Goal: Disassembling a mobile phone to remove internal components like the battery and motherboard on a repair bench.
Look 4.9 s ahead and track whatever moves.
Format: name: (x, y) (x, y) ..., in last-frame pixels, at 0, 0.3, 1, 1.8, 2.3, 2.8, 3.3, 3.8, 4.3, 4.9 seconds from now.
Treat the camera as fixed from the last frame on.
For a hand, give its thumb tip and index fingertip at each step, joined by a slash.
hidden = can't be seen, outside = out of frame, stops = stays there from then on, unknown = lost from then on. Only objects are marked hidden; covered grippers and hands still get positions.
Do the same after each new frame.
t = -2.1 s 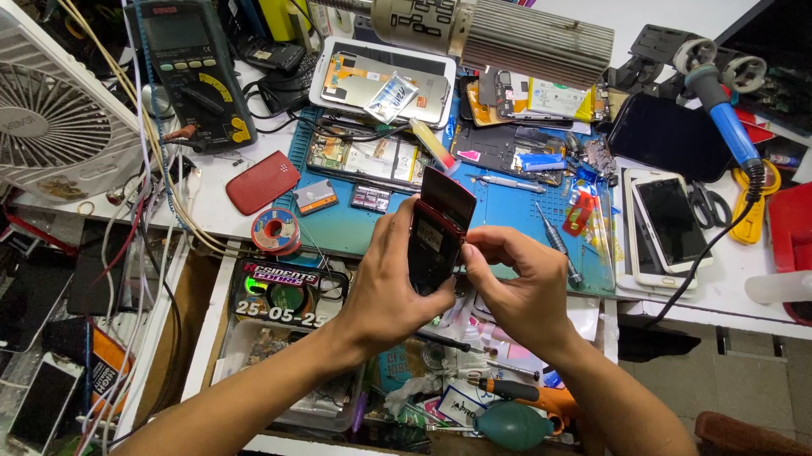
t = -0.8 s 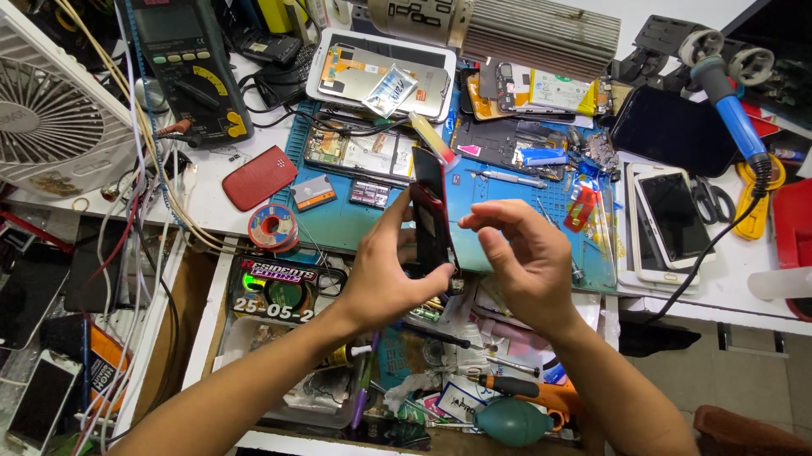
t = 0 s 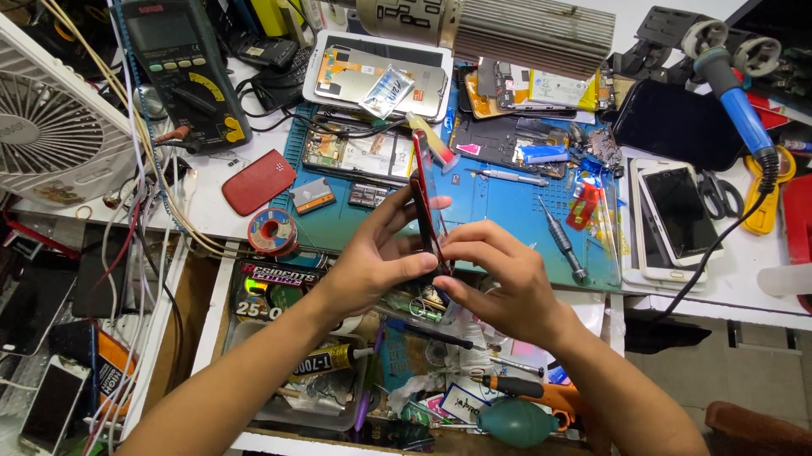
red and black slider phone: (428, 215) (428, 218) (424, 202) (446, 230) (441, 237) (456, 247) (454, 244) (450, 235) (417, 275) (378, 229)
thin red phone bezel frame: (429, 196) (431, 197) (440, 191) (493, 154) (447, 148) (384, 139) stops
left hand: (437, 265)/(426, 183) (440, 262)/(421, 181) (439, 261)/(409, 183) (437, 290)/(437, 213) (410, 275)/(455, 265) (448, 284)/(417, 214) (445, 278)/(421, 219) (442, 269)/(420, 213) (400, 219)/(455, 264) (346, 182)/(410, 198)
right hand: (437, 272)/(436, 257) (441, 261)/(441, 254) (455, 244)/(453, 242) (504, 200)/(503, 197) (475, 176)/(478, 166) (411, 151)/(416, 142) (478, 139)/(459, 149) (484, 212)/(462, 194) (480, 213)/(463, 214) (511, 182)/(510, 173)

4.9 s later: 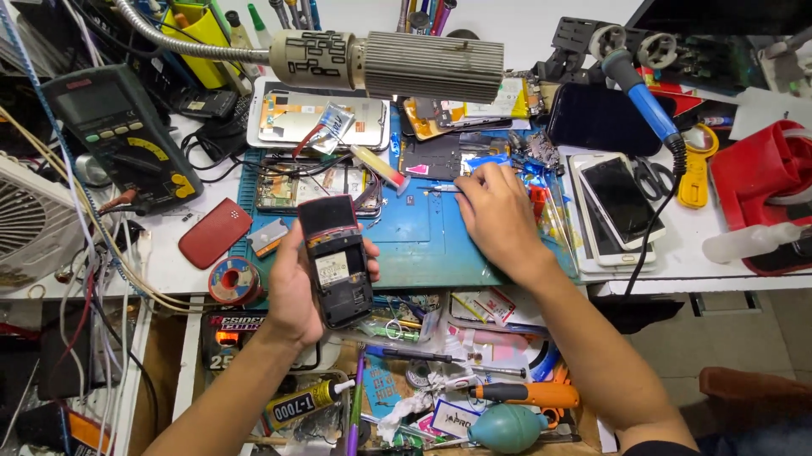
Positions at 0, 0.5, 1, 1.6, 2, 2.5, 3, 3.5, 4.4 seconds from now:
red and black slider phone: (336, 261) (343, 268) (341, 268) (345, 267) (346, 267) (346, 268) (345, 265) (347, 266) (359, 262)
slim silver precision screwdriver: (447, 189) (426, 198) (419, 207) (435, 198) (397, 199) (441, 136) (380, 260) stops
flux syringe tube: (379, 167) (379, 167) (379, 167) (379, 167) (379, 167) (417, 158) (424, 149) stops
left hand: (296, 222)/(364, 226) (307, 224)/(372, 236) (309, 225)/(369, 240) (311, 225)/(373, 237) (312, 223)/(375, 236) (312, 224)/(376, 238) (319, 222)/(378, 233) (326, 227)/(381, 247) (342, 239)/(385, 265)
right hand: (461, 194)/(459, 186) (452, 200)/(455, 193) (455, 204)/(445, 200) (454, 194)/(454, 190) (408, 216)/(410, 183) (454, 164)/(446, 138) (410, 251)/(409, 252) (403, 251)/(414, 262) (410, 250)/(421, 262)

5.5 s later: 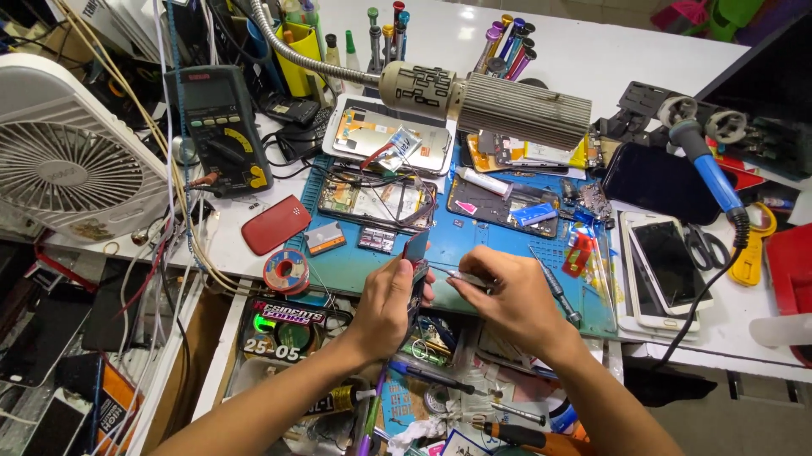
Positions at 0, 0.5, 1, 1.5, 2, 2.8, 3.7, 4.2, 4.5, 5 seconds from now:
red and black slider phone: (415, 276) (416, 278) (421, 275) (418, 277) (413, 275) (369, 268) (379, 270) (387, 274) (396, 280) (412, 274)
slim silver precision screwdriver: (468, 277) (469, 280) (466, 276) (470, 283) (465, 275) (431, 269) (499, 237) (453, 276) (432, 289) (445, 292)
left hand: (403, 257)/(437, 283) (403, 256)/(437, 283) (405, 262)/(440, 288) (404, 261)/(435, 285) (397, 256)/(431, 284) (332, 232)/(389, 228) (348, 229)/(404, 233) (358, 232)/(419, 237) (375, 240)/(430, 268) (398, 262)/(430, 246)
right hand: (452, 279)/(461, 276) (451, 293)/(458, 272) (461, 273)/(472, 311) (461, 288)/(466, 282) (463, 274)/(460, 285) (440, 268)/(439, 272) (495, 244)/(491, 239) (447, 279)/(439, 268) (428, 295)/(422, 285) (452, 294)/(449, 324)

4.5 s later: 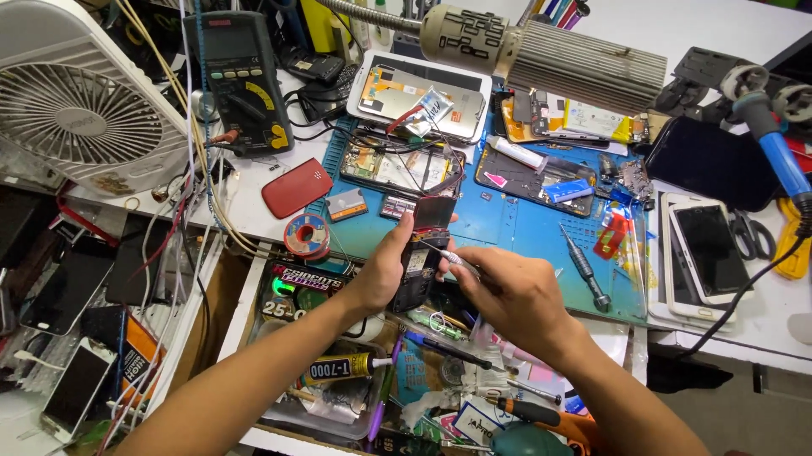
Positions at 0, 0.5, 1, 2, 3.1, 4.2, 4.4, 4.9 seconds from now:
red and black slider phone: (424, 251) (440, 245) (441, 250) (445, 249) (444, 243) (447, 240) (447, 242) (439, 249)
slim silver precision screwdriver: (461, 262) (474, 266) (484, 267) (489, 269) (478, 266) (493, 274) (491, 273) (488, 253)
left hand: (404, 208)/(460, 240) (427, 232)/(459, 217) (430, 233)/(460, 218) (433, 231)/(457, 211) (434, 232)/(460, 216) (431, 232)/(459, 219) (430, 232)/(462, 218) (426, 226)/(455, 220)
right hand: (456, 268)/(450, 258) (482, 268)/(477, 299) (469, 266)/(468, 258) (476, 270)/(491, 269) (483, 256)/(491, 293) (477, 273)/(488, 278) (475, 268)/(471, 270) (474, 252)/(468, 248)

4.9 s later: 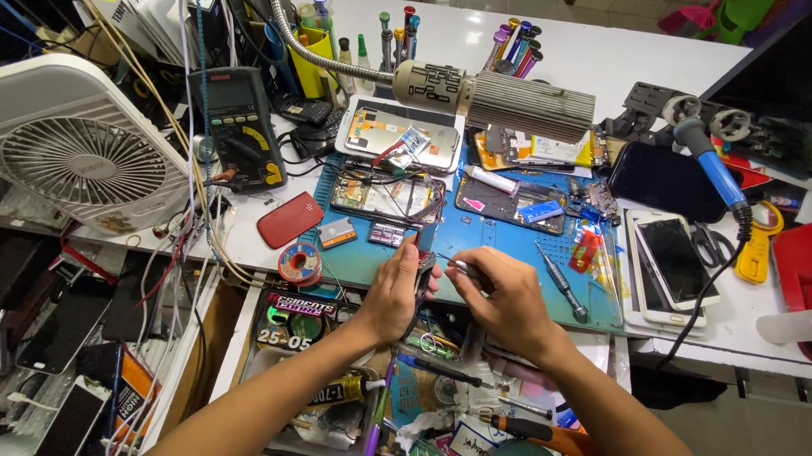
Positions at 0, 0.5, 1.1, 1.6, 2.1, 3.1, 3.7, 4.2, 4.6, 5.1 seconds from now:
red and black slider phone: (422, 269) (431, 267) (408, 271) (404, 273) (412, 269) (438, 278) (432, 273) stops
slim silver precision screwdriver: (466, 269) (448, 287) (511, 244) (513, 253) (501, 264) (474, 289) (458, 314) (453, 340) (459, 340) (470, 331)
left hand: (408, 247)/(436, 242) (420, 249)/(436, 234) (384, 238)/(427, 240) (383, 231)/(438, 241) (379, 236)/(422, 203) (441, 291)/(445, 238) (446, 291)/(426, 238) (419, 292)/(441, 232) (422, 295)/(446, 240) (429, 264)/(436, 237)
right hand: (453, 269)/(447, 266) (431, 281)/(435, 273) (498, 246)/(506, 245) (497, 256)/(491, 251) (404, 354)/(412, 290) (456, 304)/(459, 312) (437, 309)/(442, 288) (430, 347)/(437, 304) (434, 357)/(440, 302) (438, 351)/(435, 293)

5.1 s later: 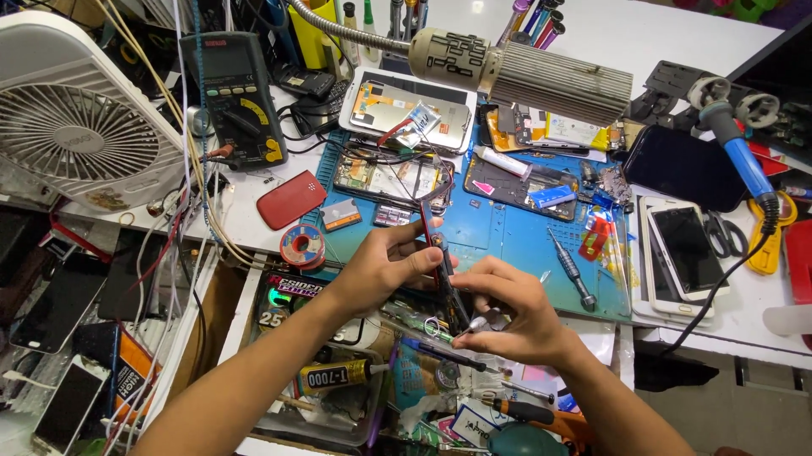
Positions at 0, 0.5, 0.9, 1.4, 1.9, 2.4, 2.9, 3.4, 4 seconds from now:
red and black slider phone: (443, 266) (451, 263) (451, 270) (451, 268) (454, 268) (449, 270) (468, 280) stops
slim silver precision screwdriver: (482, 322) (485, 303) (483, 310) (480, 299) (495, 286) (511, 274) (497, 267) (492, 262) (482, 260)
left hand: (442, 252)/(448, 223) (455, 304)/(440, 206) (455, 313)/(445, 207) (456, 309)/(442, 209) (457, 309)/(440, 209) (463, 333)/(458, 207) (475, 341)/(457, 222) (482, 326)/(451, 221) (484, 318)/(452, 228)
right hand: (449, 341)/(447, 282) (457, 331)/(459, 278) (444, 342)/(452, 288) (452, 345)/(453, 280) (453, 341)/(456, 283) (483, 282)/(483, 253) (481, 267)/(478, 266) (477, 264)/(473, 269) (472, 264)/(465, 267)

